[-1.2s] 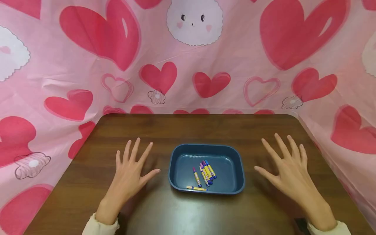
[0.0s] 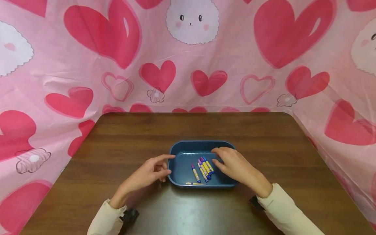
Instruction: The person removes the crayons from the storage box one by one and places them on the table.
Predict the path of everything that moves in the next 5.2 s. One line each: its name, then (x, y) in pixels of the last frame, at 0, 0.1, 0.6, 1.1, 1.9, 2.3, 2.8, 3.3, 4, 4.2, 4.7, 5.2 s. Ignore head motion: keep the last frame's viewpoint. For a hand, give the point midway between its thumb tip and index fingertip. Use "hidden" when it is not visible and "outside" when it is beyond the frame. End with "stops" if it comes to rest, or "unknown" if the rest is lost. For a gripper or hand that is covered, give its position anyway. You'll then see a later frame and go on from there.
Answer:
blue crayon with yellow wrapper: (209, 165) (209, 165) (208, 166) (211, 169) (221, 165) (240, 160) (249, 170) (241, 169) (250, 171) stops
right hand: (212, 160) (210, 161) (211, 171) (213, 174) (224, 169) (245, 165) (254, 175) (247, 178) (254, 182) (255, 182) (254, 180) (248, 163)

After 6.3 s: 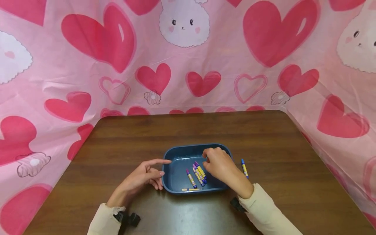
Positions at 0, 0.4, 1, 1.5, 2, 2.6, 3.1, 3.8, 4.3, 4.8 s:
purple crayon with yellow wrapper: (201, 170) (200, 167) (200, 167) (202, 165) (205, 164) (218, 165) (231, 160) (249, 164) (248, 169) (248, 169)
right hand: (203, 162) (202, 173) (203, 172) (204, 170) (207, 168) (220, 170) (233, 164) (252, 166) (251, 170) (249, 170)

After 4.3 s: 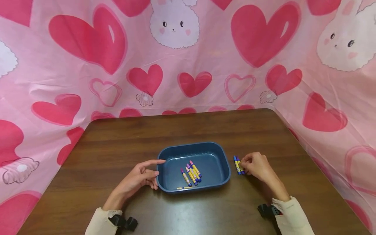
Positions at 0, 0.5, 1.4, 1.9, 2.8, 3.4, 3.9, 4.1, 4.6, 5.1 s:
right hand: (243, 166) (241, 166) (240, 165) (240, 166) (230, 153) (205, 154) (196, 170) (196, 172) stops

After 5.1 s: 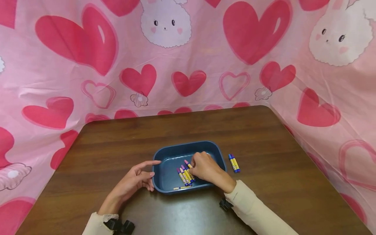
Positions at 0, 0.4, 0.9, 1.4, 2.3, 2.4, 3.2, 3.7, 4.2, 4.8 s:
pink crayon with yellow wrapper: (191, 167) (195, 160) (208, 157) (223, 154) (238, 159) (238, 160) stops
right hand: (192, 173) (195, 164) (209, 162) (225, 157) (241, 162) (241, 163) (240, 165) (240, 164) (237, 155) (216, 153)

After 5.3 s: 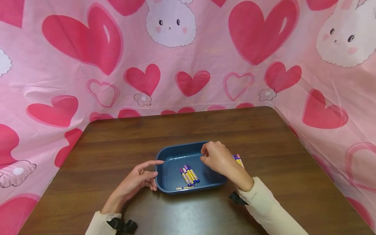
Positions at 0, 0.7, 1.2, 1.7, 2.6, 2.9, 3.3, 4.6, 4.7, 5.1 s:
dark violet crayon with yellow wrapper: (193, 174) (192, 173) (193, 172) (195, 171) (202, 164) (206, 163) (218, 156) (246, 162) stops
right hand: (201, 157) (194, 173) (196, 176) (197, 174) (200, 167) (205, 164) (218, 156) (248, 163) stops

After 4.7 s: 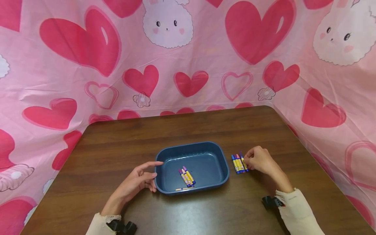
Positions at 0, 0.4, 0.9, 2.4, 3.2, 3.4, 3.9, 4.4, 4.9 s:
right hand: (246, 163) (245, 165) (246, 165) (234, 152) (203, 155) (196, 160) (188, 177) (192, 188) (192, 183)

